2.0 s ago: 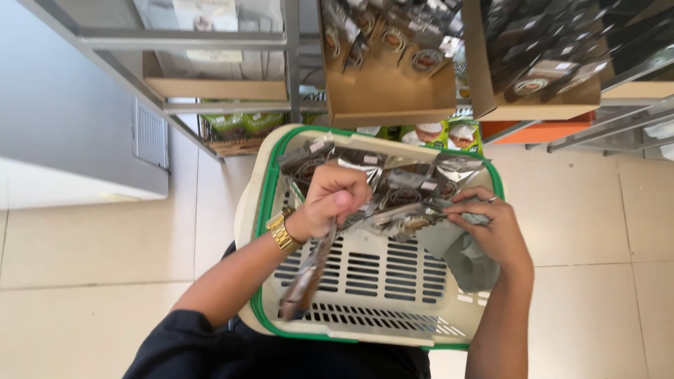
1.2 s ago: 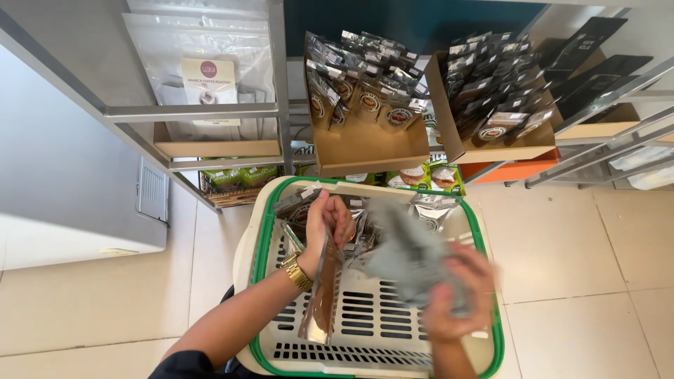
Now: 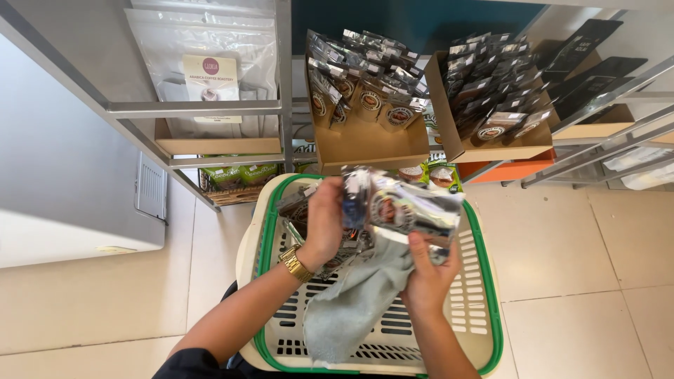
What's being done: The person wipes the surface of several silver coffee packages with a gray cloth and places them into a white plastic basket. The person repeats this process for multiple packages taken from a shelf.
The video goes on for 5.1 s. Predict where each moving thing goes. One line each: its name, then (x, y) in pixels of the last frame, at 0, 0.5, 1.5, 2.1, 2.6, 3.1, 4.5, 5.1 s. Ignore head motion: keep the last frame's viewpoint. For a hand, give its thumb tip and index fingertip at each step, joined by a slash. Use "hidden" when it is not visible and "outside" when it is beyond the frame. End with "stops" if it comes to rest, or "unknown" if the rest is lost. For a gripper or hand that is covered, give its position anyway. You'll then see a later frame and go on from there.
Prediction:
gray cloth: (356, 300) (393, 301) (435, 298) (523, 277) (528, 281) (516, 283) (497, 276) (409, 216)
silver coffee pouch: (402, 211) (382, 211) (361, 215) (392, 246) (379, 262) (371, 267) (361, 263) hidden
silver coffee pouch: hidden hidden hidden hidden hidden hidden (378, 110) (472, 226)
silver coffee pouch: hidden hidden hidden hidden hidden hidden (386, 102) (393, 149)
left hand: (332, 189)/(345, 184) (350, 194)/(354, 183) (340, 200)/(391, 193) (402, 275)/(384, 223) (384, 281)/(382, 249) (381, 257)/(377, 249) (370, 90)/(363, 86) (410, 244)/(400, 230)
right hand: (405, 240)/(420, 226) (435, 251)/(436, 216) (516, 273)/(479, 275) (568, 255)/(558, 253) (542, 271)/(526, 267) (554, 261)/(530, 254) (551, 251)/(519, 246) (393, 255)/(405, 227)

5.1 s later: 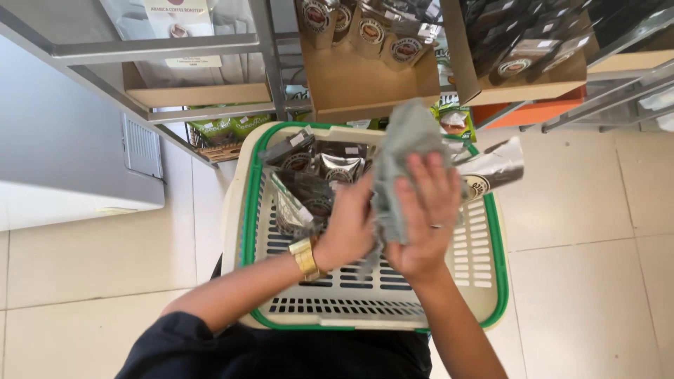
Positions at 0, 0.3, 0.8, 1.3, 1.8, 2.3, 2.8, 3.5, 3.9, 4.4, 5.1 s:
gray cloth: (405, 168) (436, 170) (476, 248) (398, 279) (363, 291) (427, 293) (439, 267) (414, 209) (440, 197) (417, 323) (454, 286)
silver coffee pouch: (479, 177) (479, 182) (445, 226) (382, 233) (363, 247) (404, 251) (428, 218) hidden hidden (436, 204) (436, 204)
silver coffee pouch: (393, 88) (396, 121) (403, 187) (405, 165) (407, 171) (409, 198) (396, 190) (456, 215) (407, 217) (384, 268) (322, 259)
left hand: (405, 200)/(394, 184) (404, 220)/(398, 220) (402, 212)/(375, 216) (364, 176)/(354, 183) (365, 189)/(352, 195) (372, 200)/(352, 208) (372, 183)/(355, 189) (399, 216)/(393, 186) (401, 228)/(404, 214) (397, 241)/(404, 231) (334, 250)/(336, 239)
right hand: (387, 213)/(401, 181) (427, 203)/(458, 168) (469, 225)/(493, 177) (382, 290)/(434, 304) (354, 270)/(379, 217) (433, 259)/(436, 245) (450, 224)/(455, 216) (367, 238)/(376, 215) (407, 220)/(408, 199) (422, 288)/(397, 230) (462, 247)/(459, 231)

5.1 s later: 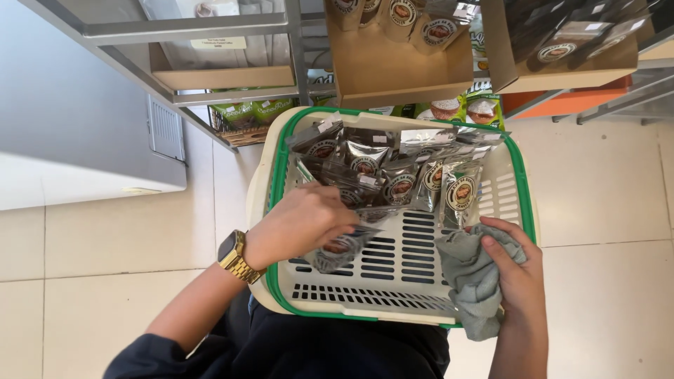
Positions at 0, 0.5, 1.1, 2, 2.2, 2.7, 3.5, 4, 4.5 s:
gray cloth: (474, 276) (476, 273) (475, 255) (479, 258) (480, 261) (508, 237) (443, 202) (418, 248) (354, 238)
silver coffee pouch: (342, 242) (301, 199) stops
silver coffee pouch: hidden hidden hidden (364, 30) (379, 5) (423, 134) (406, 174) (386, 195) (321, 219)
silver coffee pouch: hidden hidden hidden hidden hidden (402, 100) (414, 166) (381, 132) (416, 160)
left hand: (353, 234)/(356, 223) (346, 186)/(339, 161) outside (353, 4)/outside outside (391, 110)/(382, 125) (397, 194)/(373, 198) (354, 154)/(346, 141) (370, 178)/(371, 158)
right hand: (484, 237)/(482, 220) (487, 235)/(485, 217) (487, 233)/(498, 212) (503, 230)/(517, 213) (522, 228)/(526, 215) (588, 255)/(619, 246) (421, 201)/(475, 164) (429, 218)/(452, 216) (329, 253)/(352, 205)

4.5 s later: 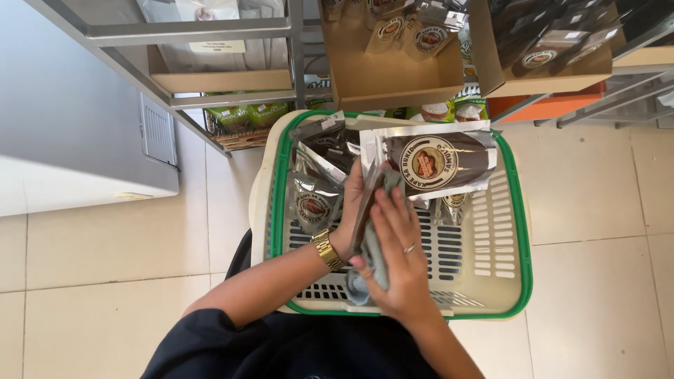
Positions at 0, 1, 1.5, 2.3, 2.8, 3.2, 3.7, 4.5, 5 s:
gray cloth: (377, 237) (467, 246) (453, 242) (475, 250) (472, 256) (440, 268) (401, 225) (418, 156) (484, 207)
silver coffee pouch: (366, 216) (466, 204) (436, 197) (441, 200) stops
silver coffee pouch: hidden (394, 242) (394, 242) (396, 246) (396, 251) (377, 232) (355, 210) hidden hidden
silver coffee pouch: (430, 161) (395, 130) (400, 132) (404, 141) (393, 129) (395, 125) (387, 124) (404, 175) (425, 202)
left hand: (385, 179)/(384, 159) (361, 153)/(357, 145) (365, 154)/(358, 154) (374, 147)/(371, 142) (365, 137)/(364, 130) (368, 133)/(362, 134) (362, 133)/(356, 132) (391, 184)/(399, 167) (383, 174)/(394, 163)
right hand: (351, 253)/(376, 205) (483, 212)/(481, 195) (455, 195)/(469, 175) (436, 254)/(395, 243) (441, 262)/(407, 252) (424, 256)/(413, 247) (382, 199)/(381, 190) (392, 190)/(404, 158) (537, 147)/(505, 120)

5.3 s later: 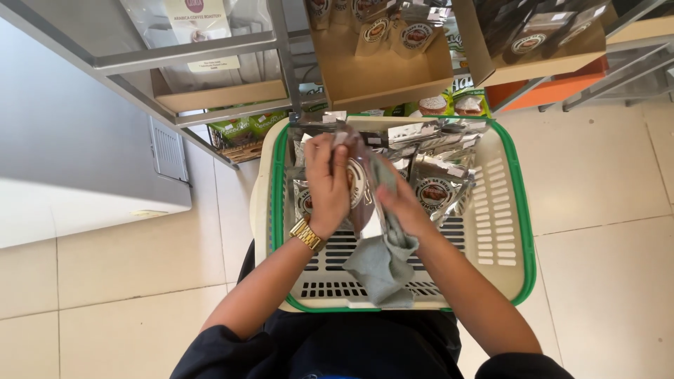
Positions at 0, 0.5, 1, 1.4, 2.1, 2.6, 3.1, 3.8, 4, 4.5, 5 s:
gray cloth: (384, 247) (482, 206) (471, 213) (486, 199) (487, 184) (480, 195) (424, 148) (433, 197) (442, 195) (391, 234) (441, 221)
silver coffee pouch: (358, 184) (392, 193) (393, 213) (390, 210) (393, 204) (393, 204) hidden hidden hidden hidden hidden
silver coffee pouch: (376, 31) (376, 31) (376, 31) (376, 31) (383, 42) (394, 30) (402, 173) (409, 195) (412, 202) (357, 181) (381, 158)
left hand: (342, 148)/(340, 139) (380, 181)/(391, 168) (393, 194)/(395, 188) (395, 173)/(398, 155) (387, 54)/(363, 18) (378, 8)/(380, 10) (398, 162)/(405, 143) (407, 186)/(417, 181) (395, 178)/(407, 181) (331, 148)/(347, 151) (377, 163)/(351, 139)
right hand: (382, 187)/(374, 152) (461, 189)/(475, 169) (459, 189)/(463, 174) (494, 162)/(515, 146) (508, 165)/(538, 156) (533, 173)/(536, 162) (417, 184)/(424, 138) (428, 163)/(442, 154) (474, 148)/(467, 146) (378, 230)/(373, 178) (423, 193)/(427, 165)

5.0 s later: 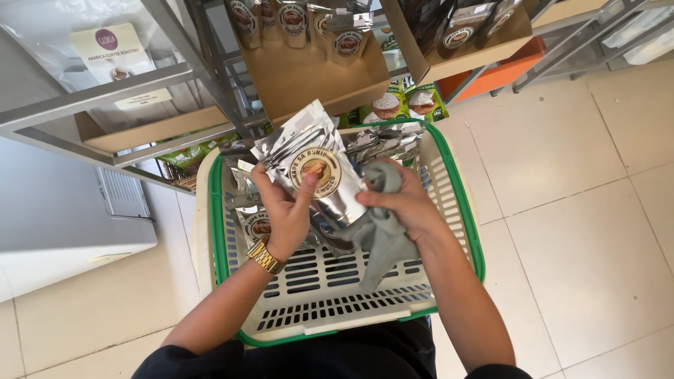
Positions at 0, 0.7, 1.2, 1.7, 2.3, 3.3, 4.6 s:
gray cloth: (384, 226) (483, 162) (475, 162) (473, 160) (470, 159) (467, 160) (458, 161)
silver coffee pouch: (314, 171) (364, 198) (315, 216) (359, 229) (352, 221) (359, 211) (288, 232)
left hand: (310, 177)/(280, 155) (351, 193)/(349, 184) (322, 196)/(350, 189) (361, 200)/(362, 184) (363, 200)/(352, 183) (359, 205)/(347, 176) (283, 205)/(321, 215)
right hand: (361, 201)/(365, 171) (532, 151)/(535, 137) (522, 145)/(530, 134) (517, 144)/(525, 129) (514, 143)/(519, 129) (511, 142)/(514, 126) (506, 139)/(504, 121)

